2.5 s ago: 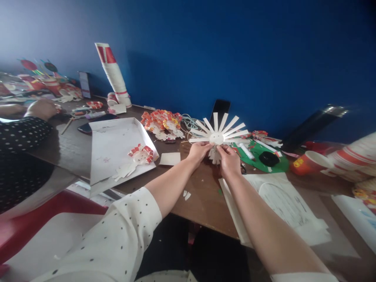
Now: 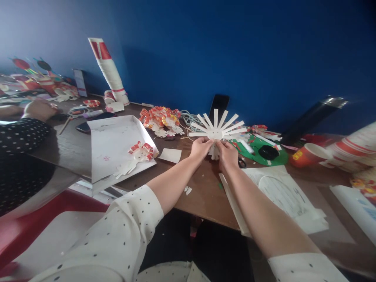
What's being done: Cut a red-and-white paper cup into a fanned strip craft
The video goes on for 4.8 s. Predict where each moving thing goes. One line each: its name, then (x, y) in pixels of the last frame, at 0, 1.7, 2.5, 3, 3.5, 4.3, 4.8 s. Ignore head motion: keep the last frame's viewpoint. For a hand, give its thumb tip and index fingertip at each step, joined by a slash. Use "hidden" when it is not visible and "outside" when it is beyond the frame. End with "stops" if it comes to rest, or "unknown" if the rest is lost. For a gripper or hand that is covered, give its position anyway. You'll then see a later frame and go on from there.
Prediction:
fanned red-and-white paper cup craft: (214, 134) (214, 141) (211, 141) stops
small fringed white and red-yellow paper cutout: (214, 151) (214, 151) (216, 154) (216, 168) (216, 168) (220, 167) (222, 154)
white glue stick: (246, 146) (246, 146) (241, 130) (237, 133) (229, 136) (249, 136) (250, 134)
small translucent glue cap: hidden hidden (235, 137) (230, 139) (219, 142) hidden hidden

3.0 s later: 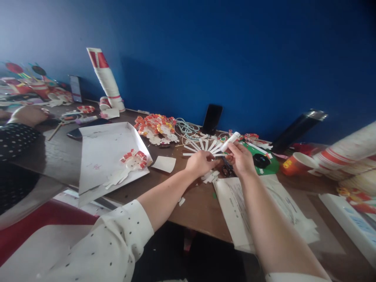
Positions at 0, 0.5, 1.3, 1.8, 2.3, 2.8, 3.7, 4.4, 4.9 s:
small fringed white and red-yellow paper cutout: (210, 177) (210, 177) (214, 176) (216, 162) (212, 161) stops
white glue stick: (230, 142) (222, 145) (241, 145) (241, 144) (233, 145) (230, 145) (228, 145) (228, 145) (231, 143)
small translucent glue cap: (223, 148) (213, 151) hidden hidden hidden hidden hidden hidden hidden
left hand: (218, 162)/(214, 161) (217, 157)/(213, 159) (212, 171)/(207, 166) (217, 158)/(214, 161) (214, 154)/(212, 152) (215, 154)/(213, 152) (216, 154)/(214, 153) stops
right hand: (229, 142)/(227, 144) (223, 143)/(223, 145) (239, 141)/(235, 144) (239, 140)/(233, 144) (228, 142)/(227, 149) (225, 143)/(225, 149) (222, 145)/(222, 146) (222, 145)/(222, 145) (224, 144)/(224, 143)

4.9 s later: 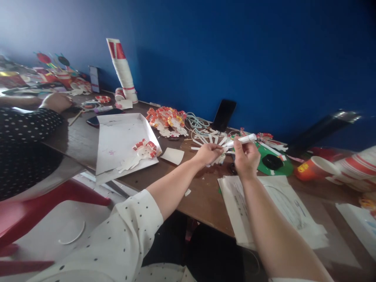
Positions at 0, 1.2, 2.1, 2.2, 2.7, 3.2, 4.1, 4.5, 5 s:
right hand: (236, 140)/(235, 140) (236, 140)/(234, 138) (240, 139)/(236, 134) (238, 139)/(235, 134) (239, 139)/(235, 135) (238, 139)/(234, 134) (235, 140)/(234, 132) (236, 140)/(236, 132) (232, 142)/(232, 134)

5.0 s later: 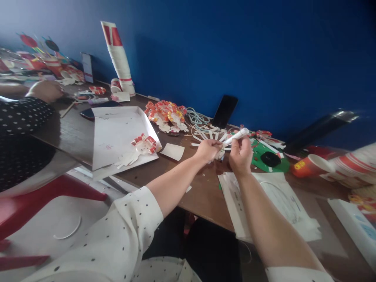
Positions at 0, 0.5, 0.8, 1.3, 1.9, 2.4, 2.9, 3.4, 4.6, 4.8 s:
fanned red-and-white paper cup craft: (211, 138) (211, 138) (211, 138) (211, 138) (211, 138) (211, 138) (211, 138) (211, 138) (218, 143) (219, 141)
small fringed white and red-yellow paper cutout: (219, 154) (219, 153) (218, 152) (219, 152) (219, 150) (219, 151) (218, 150) (197, 160) (197, 164) (197, 164)
white glue stick: (237, 136) (236, 137) (234, 137) (234, 137) (236, 137) (236, 137) (241, 136) (247, 137) stops
left hand: (222, 146)/(223, 146) (222, 145)/(222, 145) (221, 145)/(221, 145) (221, 145)/(220, 144) (221, 143)/(220, 143) (221, 144)/(220, 144) (220, 144)/(220, 144) (201, 155)/(201, 154) (212, 148)/(212, 151) (214, 144)/(213, 148)
right hand: (234, 138)/(234, 131) (233, 139)/(233, 132) (231, 139)/(231, 132) (231, 140)/(231, 133) (233, 140)/(234, 134) (232, 139)/(232, 133) (236, 139)/(237, 135) (241, 139)/(243, 138) stops

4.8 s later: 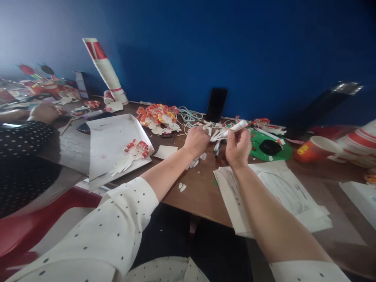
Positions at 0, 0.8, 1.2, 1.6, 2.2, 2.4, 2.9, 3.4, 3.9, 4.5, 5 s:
fanned red-and-white paper cup craft: (210, 136) (214, 128) (215, 130) (214, 131) (213, 131) (212, 130) (213, 132) (210, 130) (211, 133) stops
white glue stick: (234, 128) (220, 130) (219, 130) (219, 130) (219, 129) (218, 129) (217, 128) (232, 125) (222, 126) (216, 129) (216, 131)
left hand: (206, 140)/(207, 144) (209, 129)/(208, 129) (209, 130)/(210, 129) (208, 131)/(210, 129) (208, 130)/(209, 130) (207, 130)/(208, 129) (208, 130)/(209, 130) (204, 128)/(205, 127) (207, 130)/(210, 129) stops
right hand: (229, 131)/(233, 131) (216, 135)/(221, 127) (216, 135)/(222, 127) (216, 135)/(220, 125) (216, 133)/(220, 124) (215, 133)/(220, 125) (215, 133)/(219, 125) (228, 125)/(236, 124) (219, 130)/(225, 124) (215, 134)/(217, 125) (216, 135)/(216, 125)

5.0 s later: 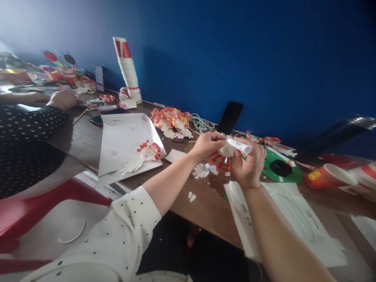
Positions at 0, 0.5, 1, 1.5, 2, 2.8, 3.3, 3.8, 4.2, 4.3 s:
fanned red-and-white paper cup craft: (227, 148) (228, 147) (223, 136) (217, 132) (214, 130) (213, 130) (225, 151) (225, 155) stops
small fringed white and red-yellow paper cutout: (201, 171) (201, 171) (201, 171) (201, 171) (201, 171) (202, 165) (238, 140) stops
white glue stick: (239, 146) (260, 138) (260, 158) (251, 161) (249, 160) (249, 160) hidden hidden hidden hidden
left hand: (224, 142)/(226, 141) (224, 143)/(226, 141) (217, 133)/(217, 131) (211, 130)/(212, 128) (206, 128)/(208, 126) (206, 128)/(209, 126) (220, 144)/(223, 143) unknown
right hand: (234, 149)/(236, 139) (255, 140)/(259, 137) (257, 155)/(259, 161) (255, 154)/(258, 152) (211, 168)/(208, 165) (210, 167)/(207, 166) (240, 145)/(237, 143) (237, 144)/(237, 145) stops

